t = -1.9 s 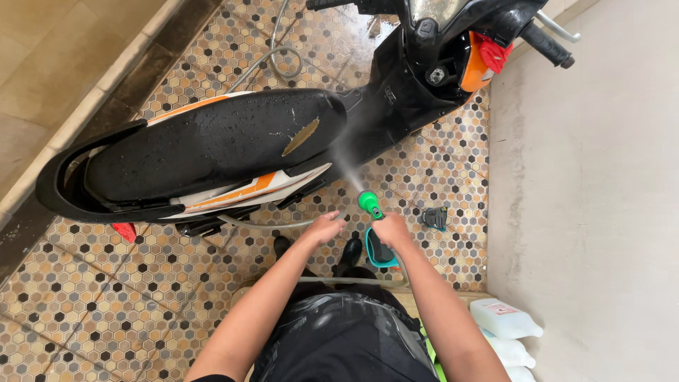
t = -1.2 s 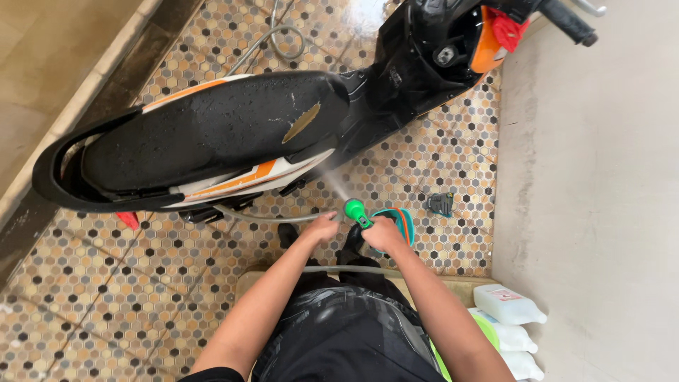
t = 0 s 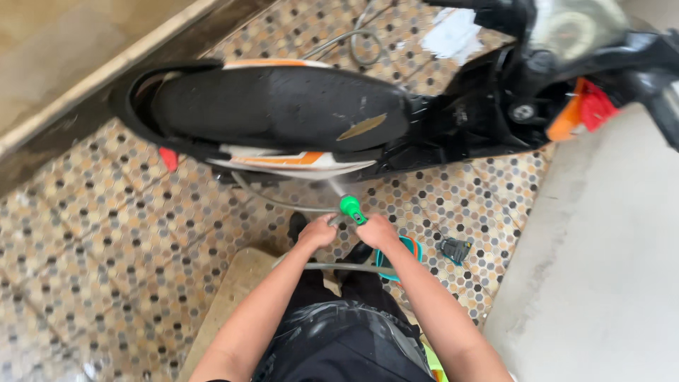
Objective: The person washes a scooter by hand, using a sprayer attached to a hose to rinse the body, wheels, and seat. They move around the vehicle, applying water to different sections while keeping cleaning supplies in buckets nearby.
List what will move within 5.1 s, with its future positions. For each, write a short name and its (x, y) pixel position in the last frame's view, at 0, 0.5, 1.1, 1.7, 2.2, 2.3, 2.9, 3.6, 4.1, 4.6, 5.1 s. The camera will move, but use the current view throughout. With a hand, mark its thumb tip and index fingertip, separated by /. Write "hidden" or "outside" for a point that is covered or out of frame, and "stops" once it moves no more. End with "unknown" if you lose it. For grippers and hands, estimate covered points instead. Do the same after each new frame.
green spray nozzle: (352, 209) (473, 245) (492, 257) (511, 256) (502, 257) (495, 250) (501, 220) (430, 231) (320, 216) (205, 212) (154, 208)
translucent grey hose: (327, 213) (409, 209) (430, 220) (430, 219) (429, 223) (425, 222) (423, 206) (361, 212) (278, 223) (145, 247) (35, 282)
left hand: (337, 225)/(335, 214) (428, 227)/(416, 207) (446, 238)/(430, 216) (447, 238)/(429, 213) (445, 243)/(428, 218) (442, 242)/(426, 218) (440, 225)/(424, 201) (366, 225)/(361, 208) (281, 231)/(276, 222) (147, 249)/(144, 242) (38, 289)/(30, 287)
right hand: (366, 235)/(363, 233) (457, 265)/(453, 267) (473, 273)/(469, 271) (489, 268)/(484, 270) (481, 270)/(478, 270) (477, 267)/(475, 266) (483, 237)/(480, 240) (423, 256)/(420, 258) (338, 242)/(333, 242) (227, 230)/(227, 228) (174, 222)/(177, 217)

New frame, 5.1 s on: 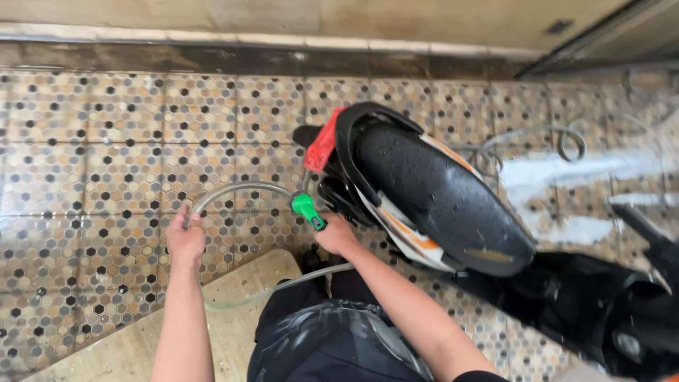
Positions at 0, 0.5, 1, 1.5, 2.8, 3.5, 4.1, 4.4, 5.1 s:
green spray nozzle: (308, 210) (264, 168) (230, 123) (187, 76) (379, 55) (472, 52) (597, 95) (641, 114) outside
translucent grey hose: (195, 209) (158, 195) (174, 154) (135, 103) outside outside outside outside outside
left hand: (196, 219)/(186, 209) (168, 196)/(160, 192) (176, 156)/(177, 157) (136, 103)/(139, 109) outside outside/(511, 1) outside/(668, 9) outside outside
right hand: (317, 234)/(316, 229) (273, 193)/(272, 188) (225, 149)/(230, 147) (182, 102)/(189, 100) (354, 52)/(360, 51) (455, 35)/(459, 39) (581, 75)/(586, 77) (625, 93)/(629, 97) outside

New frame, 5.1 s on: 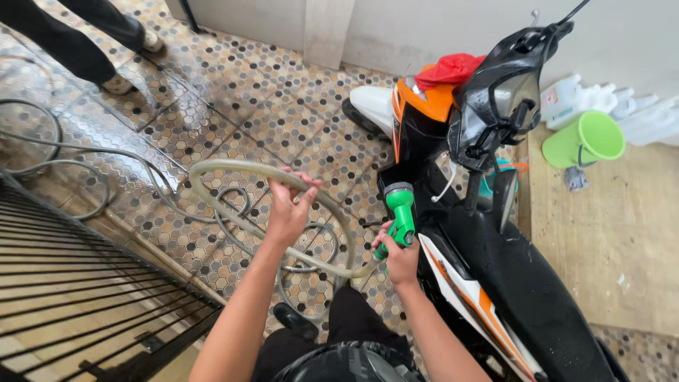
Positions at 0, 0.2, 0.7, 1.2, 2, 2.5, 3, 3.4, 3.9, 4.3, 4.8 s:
green spray nozzle: (401, 213) (396, 188) (372, 111) (339, 57) (344, 52) (375, 39) (358, 17) outside outside outside outside
translucent grey hose: (293, 181) (288, 150) (272, 60) outside outside outside outside outside outside outside outside
left hand: (313, 186)/(292, 167) (308, 155)/(289, 140) (286, 70)/(273, 54) outside outside outside outside outside outside outside outside
right hand: (380, 233)/(381, 227) (378, 207)/(380, 200) (356, 125)/(357, 121) (315, 61)/(320, 59) (322, 50)/(326, 50) (356, 35)/(356, 32) (344, 9)/(340, 2) outside outside outside outside

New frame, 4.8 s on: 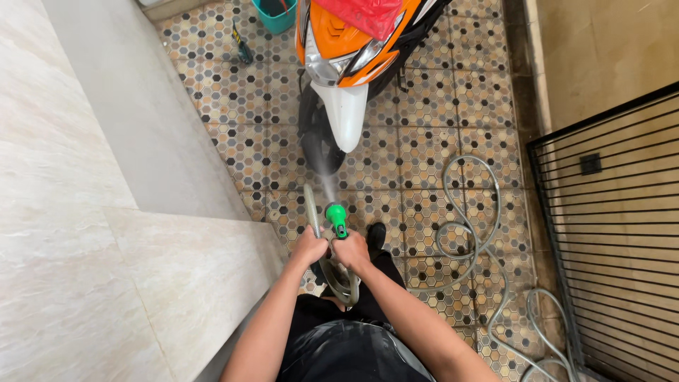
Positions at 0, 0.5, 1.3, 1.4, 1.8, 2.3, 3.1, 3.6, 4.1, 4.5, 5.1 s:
green spray nozzle: (337, 220) (344, 212) (342, 211) (344, 211) (352, 203) (363, 190) (371, 175) (396, 174) (379, 195) (361, 211) (354, 216)
translucent grey hose: (316, 230) (320, 225) (317, 225) (316, 223) (319, 221) (330, 210) (333, 199) (368, 195) (359, 214) (345, 227) (341, 229)
left hand: (324, 241)/(322, 231) (329, 234)/(327, 223) (327, 232)/(323, 221) (328, 233)/(323, 220) (330, 230)/(326, 217) (342, 219)/(335, 203) (346, 208)/(338, 189) (378, 206)/(373, 185) (369, 225)/(363, 209) (355, 239)/(340, 223) (353, 244)/(337, 230)
right hand: (337, 243)/(336, 243) (343, 238)/(342, 238) (341, 235)/(340, 235) (343, 235)/(342, 235) (350, 227)/(350, 228) (356, 216)/(355, 217) (361, 201)/(360, 202) (384, 200)/(382, 204) (374, 220)/(373, 225) (359, 235)/(357, 240) (356, 239)/(354, 244)

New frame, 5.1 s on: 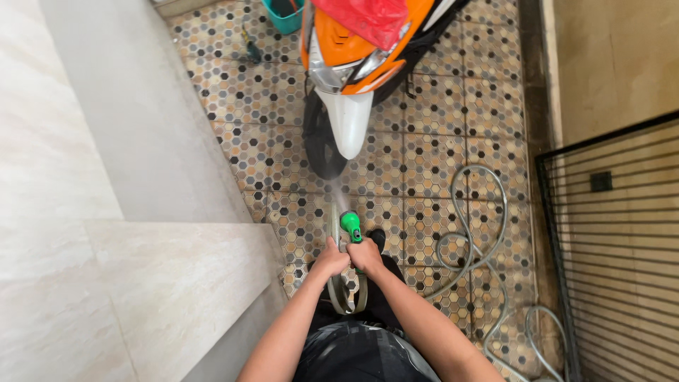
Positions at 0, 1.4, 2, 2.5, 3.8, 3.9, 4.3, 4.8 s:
green spray nozzle: (351, 226) (348, 124) (394, 127) (405, 155) (362, 194) (362, 194) (356, 191) (361, 187)
translucent grey hose: (336, 240) (290, 179) (317, 179) (349, 198) (338, 223) (339, 223) (334, 220) (339, 217)
left hand: (347, 256)/(333, 240) (308, 182)/(283, 160) (332, 189)/(308, 154) (364, 209)/(346, 171) (351, 236)/(338, 205) (350, 236)/(338, 205) (346, 231)/(332, 203) (350, 227)/(336, 199)
right hand: (351, 250)/(349, 255) (341, 159)/(337, 166) (378, 155)/(374, 164) (390, 178)/(386, 187) (349, 220)/(350, 218) (347, 220)/(348, 218) (342, 217)/(344, 216) (348, 214)/(347, 214)

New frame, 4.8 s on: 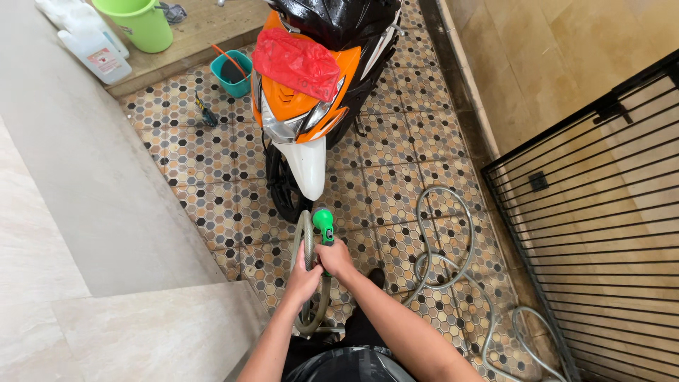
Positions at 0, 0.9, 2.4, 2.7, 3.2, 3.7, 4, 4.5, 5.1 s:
green spray nozzle: (325, 225) (397, 186) (412, 191) (418, 193) (418, 201) (407, 208) (403, 206) (399, 199) (391, 197)
translucent grey hose: (309, 258) (386, 216) (360, 243) (363, 242) (367, 246) (359, 252) (358, 255) (356, 248) (350, 245)
left hand: (320, 265)/(303, 242) (399, 222)/(379, 199) (352, 227)/(348, 229) (354, 225)/(350, 228) (360, 229)/(356, 231) (352, 237)/(348, 241) (350, 239)/(345, 244) (347, 231)/(344, 235) (342, 228)/(336, 230)
right hand: (317, 253)/(317, 254) (387, 210)/(385, 210) (408, 210)/(411, 219) (413, 211)/(415, 219) (414, 219)/(418, 229) (406, 226)/(413, 234) (403, 226)/(412, 234) (401, 218)/(408, 226) (393, 217)/(401, 226)

